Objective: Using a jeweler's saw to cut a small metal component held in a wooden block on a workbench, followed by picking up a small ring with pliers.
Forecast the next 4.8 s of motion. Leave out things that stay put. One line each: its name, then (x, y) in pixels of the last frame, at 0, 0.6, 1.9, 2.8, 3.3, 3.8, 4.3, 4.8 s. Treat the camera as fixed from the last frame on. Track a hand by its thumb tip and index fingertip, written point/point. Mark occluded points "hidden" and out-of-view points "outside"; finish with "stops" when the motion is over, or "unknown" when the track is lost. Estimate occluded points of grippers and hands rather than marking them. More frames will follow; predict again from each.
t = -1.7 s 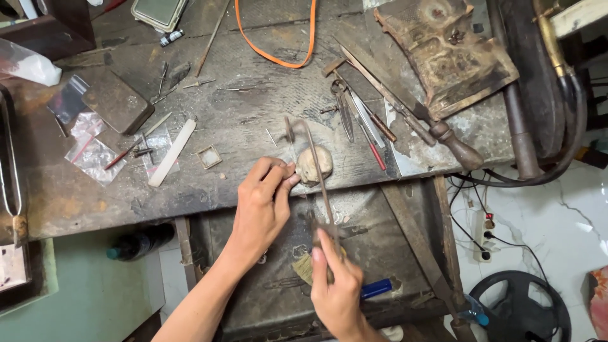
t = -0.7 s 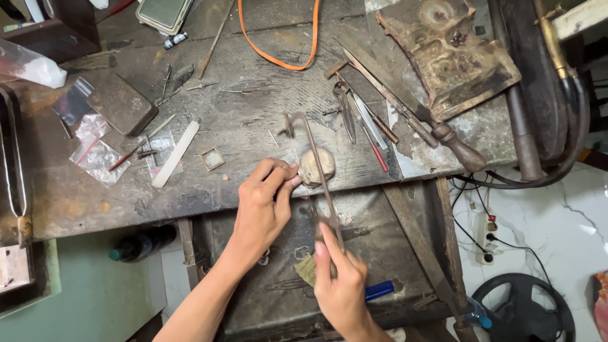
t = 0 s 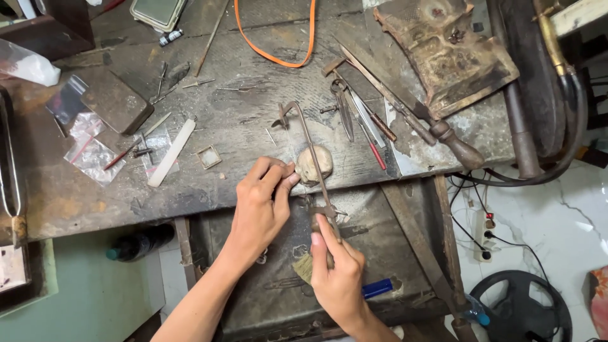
jeweler's saw: (318, 168) (324, 186) (323, 191) (324, 186) (367, 192) (387, 193) (387, 193) (334, 183)
left hand: (292, 174)/(291, 180) (292, 176)/(294, 176) (291, 175)/(290, 181) (292, 174)/(290, 181) (293, 176)/(290, 176) (292, 176)/(291, 164) (299, 178)/(289, 179) (295, 174)/(293, 170)
right hand: (316, 238)/(320, 217) (321, 253)/(326, 231) (319, 258)/(323, 236) (318, 253)/(323, 232) (350, 255)/(353, 237) (356, 255)/(369, 236) (354, 257)/(366, 239) (328, 253)/(332, 232)

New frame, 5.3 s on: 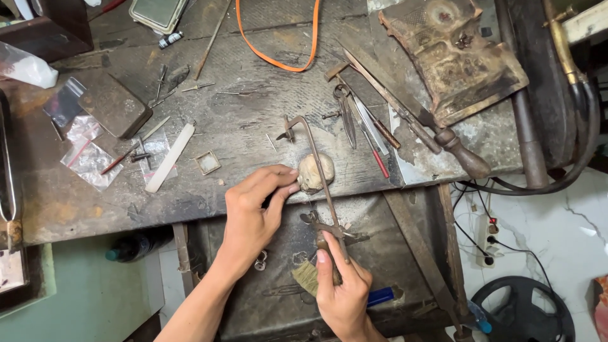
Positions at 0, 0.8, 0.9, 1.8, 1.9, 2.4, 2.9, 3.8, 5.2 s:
jeweler's saw: (325, 185) (329, 190) (327, 184) (334, 202) (330, 193) (323, 175) (326, 195) (321, 188) (324, 201)
right hand: (321, 255)/(327, 235) (321, 260)/(325, 237) (319, 255)/(323, 232) (331, 278)/(334, 252) (326, 267)/(328, 243) (323, 249)/(324, 224) (322, 267)/(326, 244) (320, 260)/(325, 237) (321, 270)/(323, 249)

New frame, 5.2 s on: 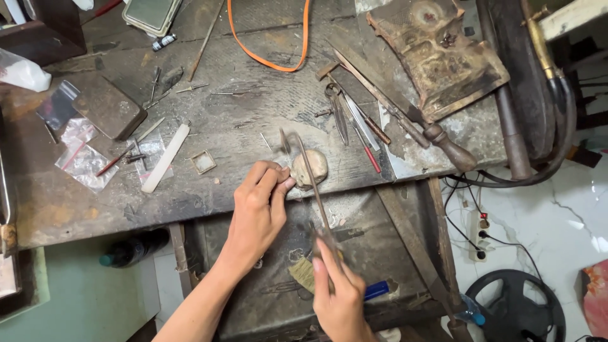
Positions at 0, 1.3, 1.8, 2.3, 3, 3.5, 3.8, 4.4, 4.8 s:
jeweler's saw: (318, 197) (320, 186) (315, 170) (316, 174) (328, 208) (318, 188) (314, 172) (322, 198) (318, 186)
right hand: (317, 263)/(318, 243) (316, 256)/(319, 233) (313, 240)/(316, 216) (314, 246)/(318, 223) (321, 274)/(323, 251) (313, 256)/(316, 233) (312, 244)/(316, 220) (318, 264)/(322, 241) (314, 255)/(317, 231)

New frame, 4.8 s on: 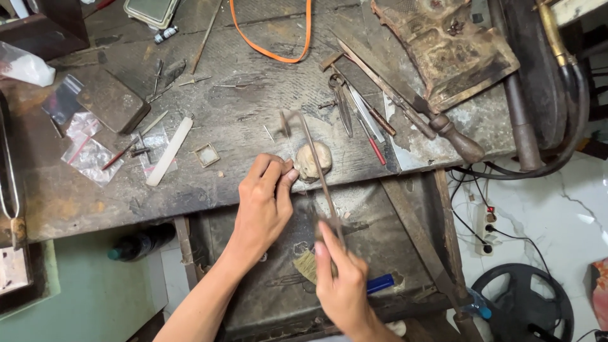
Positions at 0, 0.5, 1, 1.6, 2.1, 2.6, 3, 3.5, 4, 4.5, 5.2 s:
jeweler's saw: (322, 179) (330, 196) (321, 175) (322, 183) (326, 194) (322, 178) (343, 188) (387, 188) stops
small silver ring: hidden hidden hidden hidden hidden hidden (296, 169) (295, 168) (296, 168) (295, 169) (276, 174)
left hand: (290, 170)/(288, 178) (290, 172)/(291, 172) (290, 171)/(286, 180) (289, 170)/(286, 181) (289, 170)/(285, 181) (291, 170)/(287, 180) (290, 170)/(288, 175) (295, 175)/(289, 155) (293, 177)/(287, 154) (291, 179)/(285, 151) (268, 189)/(279, 171)
right hand: (318, 248)/(321, 224) (325, 263)/(330, 241) (317, 245)/(322, 221) (316, 252)/(321, 229) (320, 263)/(324, 242) (315, 248)/(320, 226) (330, 258)/(332, 240) (355, 251)/(364, 236) stops

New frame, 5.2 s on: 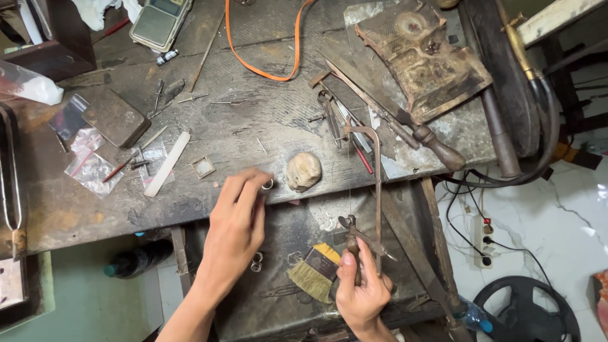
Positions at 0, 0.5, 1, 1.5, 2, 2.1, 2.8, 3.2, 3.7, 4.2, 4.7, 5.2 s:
jeweler's saw: (378, 195) (378, 195) (379, 195) (383, 196) (383, 194) (381, 195) (371, 196) (352, 201) (327, 210) (301, 218) (325, 210) (340, 201)
white wax stick: (167, 164) (167, 164) (167, 164) (167, 164) (167, 164) (167, 164) (169, 161) (222, 179) (297, 242) (240, 194) (175, 165) (175, 165)
small silver ring: (267, 183) (266, 183) (266, 183) (266, 183) (266, 183) (266, 183) (266, 183) (266, 183) (266, 183) (266, 183) (266, 183) (287, 179)
left hand: (258, 197)/(268, 179) (308, 240)/(319, 220) (320, 244)/(309, 244) (324, 251)/(314, 231) (301, 247)/(324, 236) (302, 247)/(324, 231) (162, 174)/(160, 163) (212, 194)/(217, 176) (287, 241)/(302, 228) (229, 203)/(241, 186) (231, 185)/(225, 169) (291, 185)/(289, 173)
right hand: (346, 260)/(357, 243) (346, 258)/(356, 241) (347, 258)/(358, 241) (349, 258)/(360, 240) (348, 258)/(360, 240) (349, 259)/(360, 241) (342, 263)/(353, 244) (334, 268)/(345, 250) (326, 275)/(336, 258) (318, 279)/(342, 266) (327, 274)/(334, 257) (332, 269)/(341, 251)

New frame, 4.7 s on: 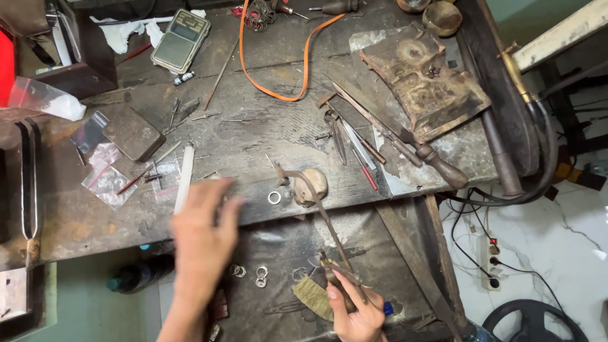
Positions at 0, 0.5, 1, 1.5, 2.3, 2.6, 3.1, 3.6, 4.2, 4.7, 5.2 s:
jeweler's saw: (329, 225) (344, 217) (323, 198) (316, 189) (320, 200) (318, 190) (323, 203) (330, 213) (317, 188) (322, 197) (328, 207)
small silver ring: (274, 198) (293, 193) (293, 193) (293, 194) hidden hidden hidden hidden hidden hidden hidden
left hand: (239, 198)/(234, 183) (297, 199)/(296, 188) (291, 196)/(293, 190) (288, 197)/(291, 193) (287, 198)/(290, 196) stops
right hand: (330, 289)/(337, 272) (335, 285)/(344, 266) (321, 263)/(326, 243) (315, 252)/(320, 234) (321, 269)/(323, 247) (318, 256)/(320, 235) (323, 268)/(323, 246) (331, 278)/(332, 256) (322, 253)/(321, 231) (326, 267)/(326, 242) (332, 276)/(332, 252)

